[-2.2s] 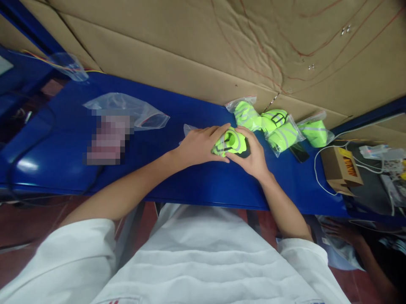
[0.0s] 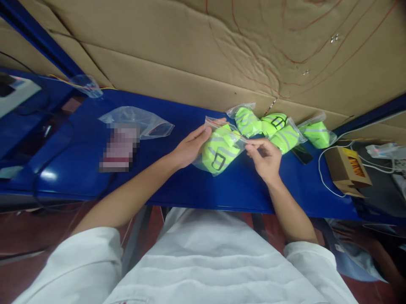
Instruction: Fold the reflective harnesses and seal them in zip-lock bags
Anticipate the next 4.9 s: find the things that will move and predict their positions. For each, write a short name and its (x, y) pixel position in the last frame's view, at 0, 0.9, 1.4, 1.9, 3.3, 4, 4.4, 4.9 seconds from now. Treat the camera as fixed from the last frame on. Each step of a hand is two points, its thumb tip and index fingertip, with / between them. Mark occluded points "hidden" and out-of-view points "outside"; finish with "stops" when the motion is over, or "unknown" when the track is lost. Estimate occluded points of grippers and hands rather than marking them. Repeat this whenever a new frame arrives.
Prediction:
neon reflective harness: (220, 150) (223, 154) (225, 161) (222, 158) (217, 165) (220, 173) (221, 176) (220, 179)
clear zip-lock bag: (220, 146) (224, 148) (226, 156) (223, 153) (217, 161) (220, 169) (220, 173) (219, 175)
left hand: (214, 128)/(226, 123) (214, 132)/(225, 122) (219, 135)/(224, 144) (217, 133)/(222, 143) (220, 134)/(224, 144) (226, 144)/(231, 147) (226, 147)/(231, 148) (228, 148)/(229, 150)
right hand: (244, 148)/(242, 141) (240, 149)/(242, 144) (245, 147)/(248, 148) (248, 146)/(248, 142) (241, 153)/(242, 154) (235, 155)/(237, 158) (233, 154)/(235, 156) (230, 155)/(232, 156)

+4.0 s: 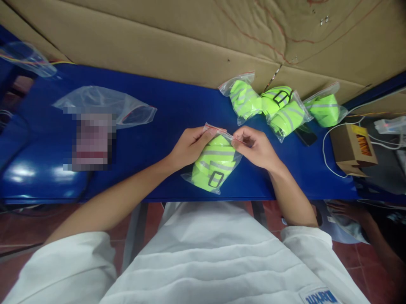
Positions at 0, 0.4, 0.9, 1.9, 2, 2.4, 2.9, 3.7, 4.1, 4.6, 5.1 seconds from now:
clear zip-lock bag: (214, 160) (215, 163) (214, 166) (211, 166) (211, 167) stops
left hand: (219, 130)/(226, 133) (219, 134)/(227, 133) (221, 135)/(224, 136) (220, 135)/(220, 140) (219, 132)/(220, 139) (219, 132)/(222, 138) (218, 131)/(222, 138) (217, 132)/(218, 140) stops
right hand: (231, 142)/(234, 145) (229, 141)/(231, 143) (225, 142)/(228, 143) (222, 143)/(223, 145) (222, 141)/(224, 146) (298, 58)/(276, 83) (279, 60)/(260, 79) (256, 73)/(250, 88) (248, 76)/(246, 88) (254, 75)/(249, 84) (265, 70)/(258, 86)

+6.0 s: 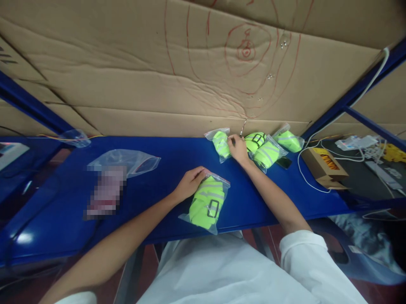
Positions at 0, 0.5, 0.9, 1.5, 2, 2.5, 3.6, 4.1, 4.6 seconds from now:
neon reflective harness: (207, 203) (205, 195) (206, 195) (207, 196) (206, 197) (203, 189) (199, 180) (196, 148) (196, 148)
clear zip-lock bag: (207, 200) (205, 192) (207, 191) (207, 193) (206, 195) (202, 187) (200, 178) (195, 146) (195, 146)
neon reflective harness: (255, 141) (255, 141) (249, 137) (239, 140) stops
clear zip-lock bag: (125, 161) (125, 161) (125, 161) (125, 161) (125, 161) (125, 161) (125, 161) (125, 161) (173, 156)
bagged neon harness: (268, 154) (268, 154) (268, 154) (262, 144) (259, 149) stops
left hand: (208, 170)/(210, 176) (202, 162)/(205, 167) (207, 167)/(209, 168) (206, 165)/(208, 169) (207, 167)/(208, 170) (196, 160)/(203, 166) (183, 150)/(192, 158) (157, 157)/(151, 141) (163, 164)/(168, 151)
right hand: (228, 140)/(227, 141) (214, 169)/(212, 169) (229, 158)/(230, 147) (245, 150)/(242, 144) (235, 158)/(231, 149) (214, 161)/(215, 166) (212, 172)/(210, 160) (205, 157)/(210, 143) (250, 145)/(255, 134)

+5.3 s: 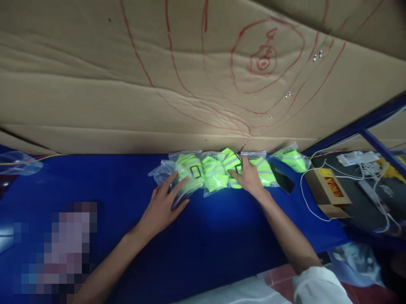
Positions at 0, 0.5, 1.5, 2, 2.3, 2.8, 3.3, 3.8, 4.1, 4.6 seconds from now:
neon reflective harness: (233, 165) (249, 214) (205, 246) (100, 294) (109, 297) (196, 230) (186, 246) (193, 209) (198, 207) (194, 218)
clear zip-lock bag: (165, 175) (149, 172) (144, 174) stops
left hand: (186, 198)/(188, 179) (168, 187)/(156, 168) (178, 246)/(192, 219) unknown
right hand: (230, 172)/(237, 159) (246, 213)/(242, 197) (240, 207)/(236, 197) (208, 245)/(197, 212) (219, 234)/(212, 213) (260, 209)/(255, 196) (244, 203)/(215, 196) (238, 153)/(237, 139) (270, 160)/(237, 133) (214, 193)/(210, 153)

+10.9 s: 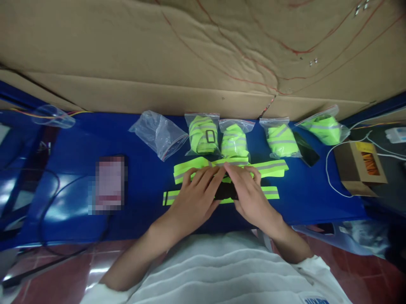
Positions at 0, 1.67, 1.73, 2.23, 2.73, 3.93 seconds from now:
neon reflective harness: (225, 179) (203, 111) (203, 112) (213, 125) (214, 125) (232, 141)
left hand: (220, 191)/(225, 169) (209, 88)/(194, 62) (207, 90)/(196, 63) (226, 118)/(220, 77) (223, 119)/(221, 92) (228, 94)/(241, 110)
right hand: (240, 189)/(224, 162) (219, 141)/(219, 83) (225, 129)/(222, 89) (209, 108)/(221, 108) (210, 139)/(210, 107) (246, 120)/(238, 101)

